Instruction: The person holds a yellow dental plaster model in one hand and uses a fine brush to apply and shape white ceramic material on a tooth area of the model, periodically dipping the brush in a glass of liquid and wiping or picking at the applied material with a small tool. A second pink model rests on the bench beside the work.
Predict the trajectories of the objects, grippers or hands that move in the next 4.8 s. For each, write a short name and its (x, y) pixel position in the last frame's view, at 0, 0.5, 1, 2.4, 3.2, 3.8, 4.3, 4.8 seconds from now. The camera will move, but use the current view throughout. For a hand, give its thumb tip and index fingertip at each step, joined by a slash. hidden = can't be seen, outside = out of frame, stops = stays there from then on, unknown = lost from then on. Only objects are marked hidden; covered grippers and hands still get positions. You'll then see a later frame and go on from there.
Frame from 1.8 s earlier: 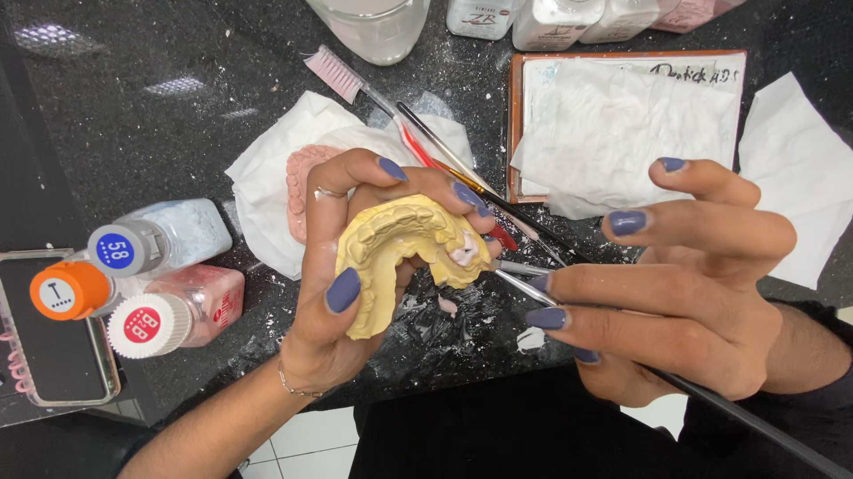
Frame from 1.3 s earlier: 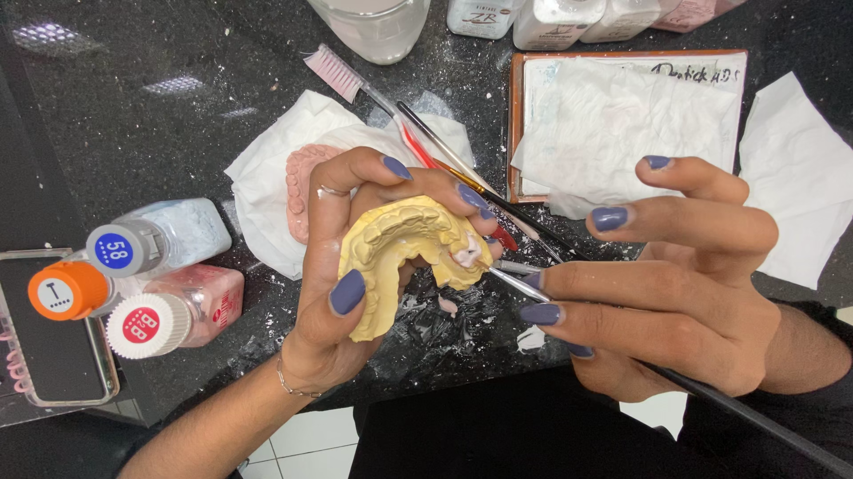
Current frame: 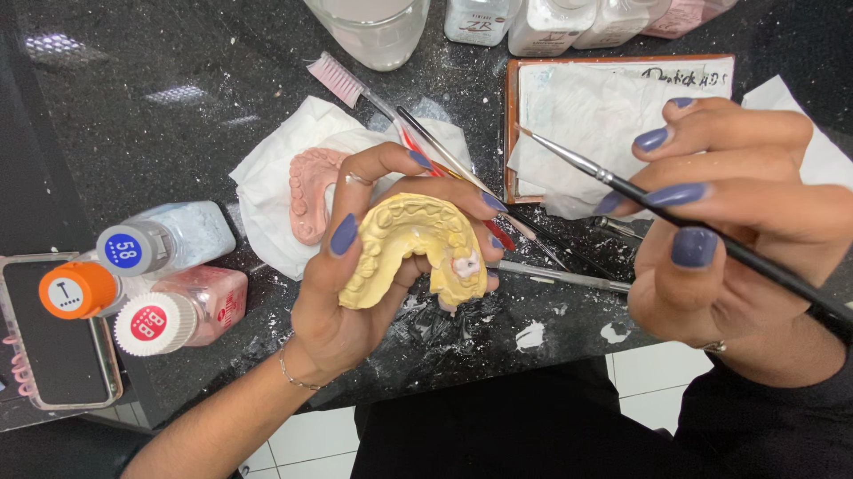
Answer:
yellow dental plaster model: (413, 237) (570, 292) (448, 452) (439, 433) (443, 438) (462, 438) (502, 437) (516, 414)
fine black brush with silver ferrule: (693, 229) (556, 133) (365, 0) outside (831, 442) (834, 443) (852, 447) outside
left hand: (358, 226)/(419, 166) (545, 280)/(597, 244) (426, 436)/(506, 398) (402, 425)/(474, 382) (408, 435)/(474, 389) (430, 435)/(493, 388) (478, 433)/(534, 389) (490, 402)/(553, 365)
right hand: (686, 226)/(699, 191) (667, 2)/outside outside outside (817, 428)/(831, 420) (846, 442)/(843, 418) (850, 446)/outside outside

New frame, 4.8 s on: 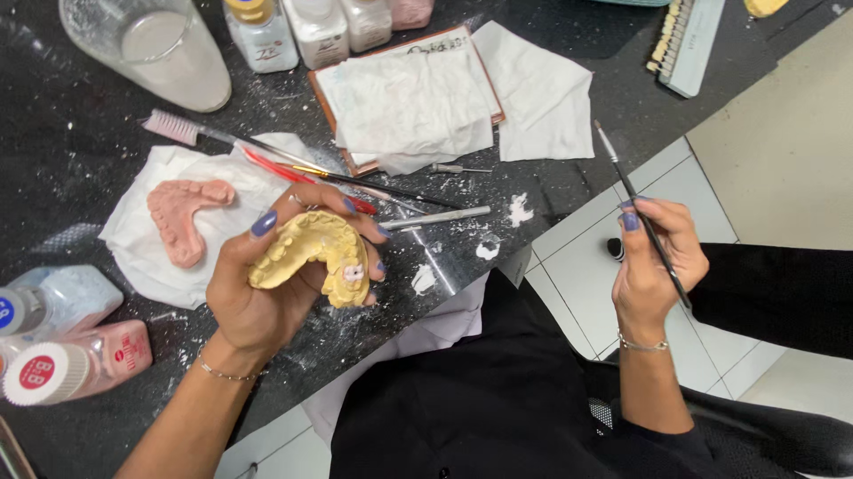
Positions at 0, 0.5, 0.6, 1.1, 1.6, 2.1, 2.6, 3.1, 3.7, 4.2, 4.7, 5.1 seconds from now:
yellow dental plaster model: (315, 246) (231, 214) (223, 210) (224, 209) (229, 212) (235, 205) (290, 197) (306, 200) (239, 144) (224, 150) (225, 169) (217, 207)
fine black brush with silver ferrule: (644, 220) (461, 252) (461, 254) (454, 251) (452, 254) (463, 240) (501, 224) (502, 223) (490, 233) (457, 280) (503, 268) (571, 156)
left hand: (267, 224)/(341, 211) (150, 185)/(257, 179) (143, 179)/(254, 174) (149, 179)/(256, 174) (159, 185)/(262, 177) (171, 193)/(259, 159) (243, 178)/(311, 161) (264, 174)/(334, 161) (188, 145)/(254, 105) (166, 157)/(235, 107) (155, 171)/(232, 121) (141, 195)/(242, 168)
right hand: (626, 221)/(631, 206) (423, 257)/(418, 256) (416, 253)/(412, 253) (407, 251)/(402, 252) (407, 253)/(402, 254) (431, 249)/(424, 254) (496, 224)/(490, 215) (478, 218)/(481, 198) (452, 225)/(464, 213) (412, 276)/(412, 263) (447, 267)/(451, 251) (544, 221)/(512, 175)

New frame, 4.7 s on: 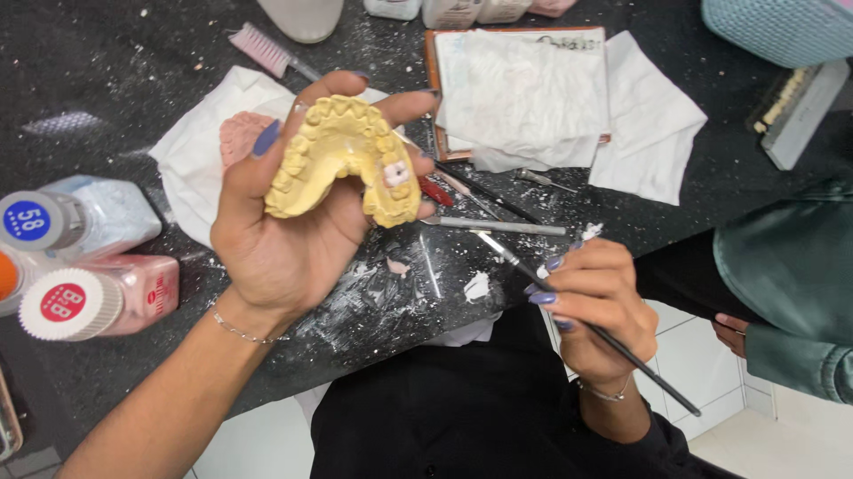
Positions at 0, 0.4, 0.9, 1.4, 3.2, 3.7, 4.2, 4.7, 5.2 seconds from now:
yellow dental plaster model: (344, 149) (314, 188) (408, 320) (396, 417) (408, 412) (410, 410) (401, 360) (337, 246) (340, 239)
fine black brush with silver ferrule: (586, 323) (702, 224) (725, 190) (479, 208) (497, 209) stops
silver metal craft knife: (490, 225) (490, 225) (490, 225) (490, 225) hidden outside (664, 245) (476, 329) (455, 330)
left hand: (273, 137)/(359, 88) (234, 156)/(352, 147) (396, 251)/(475, 299) (425, 361)/(461, 418) (428, 367)/(469, 407) (424, 363)/(473, 395) (392, 308)/(457, 329) (283, 203)/(377, 216) (277, 191)/(382, 201)
right hand: (539, 313)/(548, 297) (653, 289)/(663, 242) (633, 280)/(672, 197) (510, 264)/(481, 234) unknown

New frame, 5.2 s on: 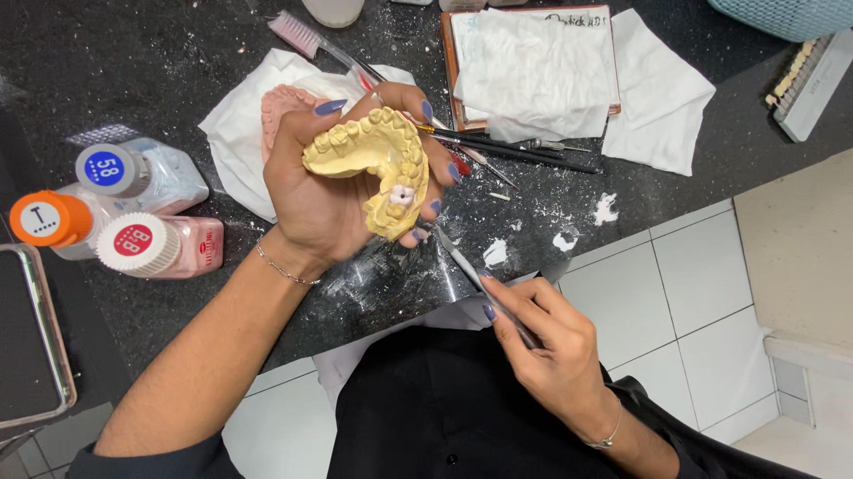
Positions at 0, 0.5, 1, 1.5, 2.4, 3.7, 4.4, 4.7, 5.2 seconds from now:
silver metal craft knife: (480, 283) (453, 277) (460, 265) (466, 268) (454, 275) (464, 266) (459, 274) (478, 263) (465, 269)
left hand: (326, 107)/(416, 125) (338, 98)/(427, 110) (335, 98)/(424, 117) (330, 95)/(425, 112) (334, 96)/(425, 114) (333, 101)/(428, 118) stops
right hand: (495, 312)/(486, 274) (472, 313)/(459, 276) (484, 302)/(468, 262) (492, 302)/(472, 264) (469, 317)/(449, 275) (496, 297)/(469, 258) (493, 304)/(466, 264) (500, 286)/(480, 250) (493, 298)/(467, 260)

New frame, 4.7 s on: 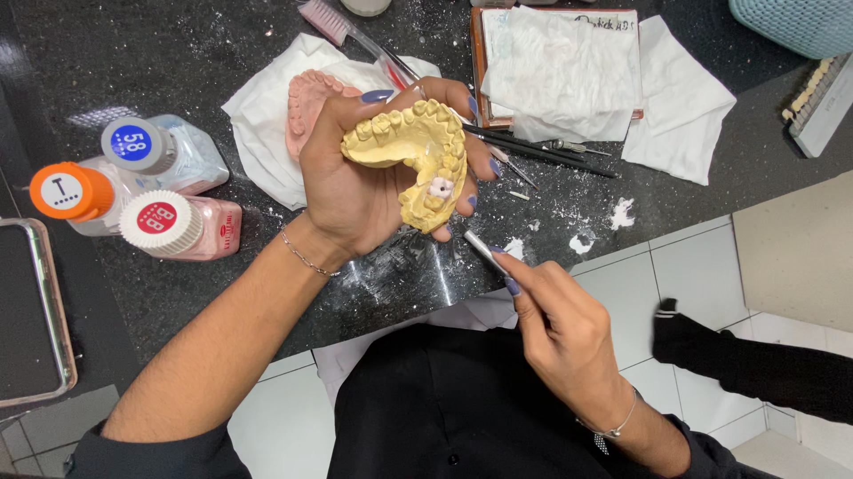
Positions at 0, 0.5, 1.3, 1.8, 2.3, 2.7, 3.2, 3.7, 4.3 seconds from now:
silver metal craft knife: (496, 265) (484, 270) (487, 269) (485, 271) (508, 265) (489, 269) (487, 263) (500, 269) (486, 279)
right hand: (517, 289)/(499, 252) (510, 301)/(487, 261) (515, 298)/(492, 260) (514, 298)/(492, 260) (530, 292)/(511, 256) (514, 296)/(496, 261) (517, 288)/(495, 252) (522, 290)/(505, 257) (517, 307)/(493, 270)

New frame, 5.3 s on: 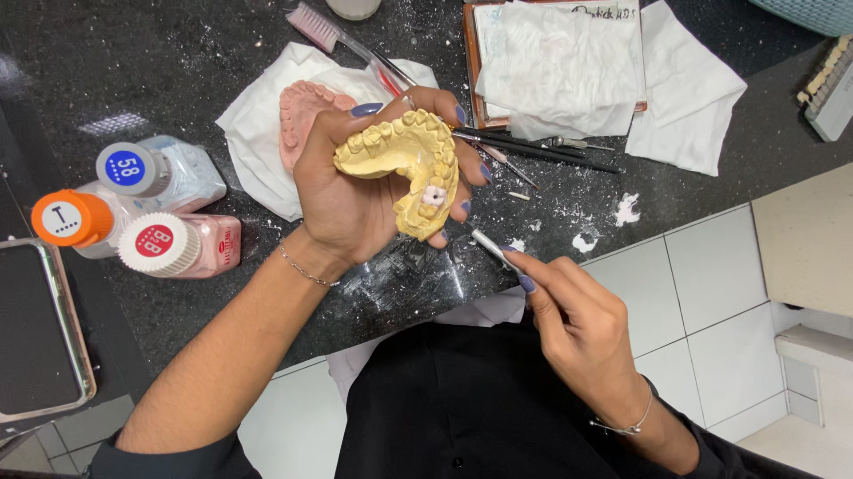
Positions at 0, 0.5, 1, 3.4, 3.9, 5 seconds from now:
yellow dental plaster model: (408, 157) (408, 158) (404, 154) (419, 166) (419, 177) (419, 182)
fine black brush with silver ferrule: (538, 154) (538, 154) (538, 154) hidden hidden (718, 244)
silver metal craft knife: (508, 262) (491, 262) (500, 265) (535, 205) stops
left hand: (367, 103)/(449, 123) (367, 109)/(449, 127) (360, 104)/(448, 119) (371, 123)/(465, 133) (369, 132)/(465, 141) (375, 135)/(458, 139)

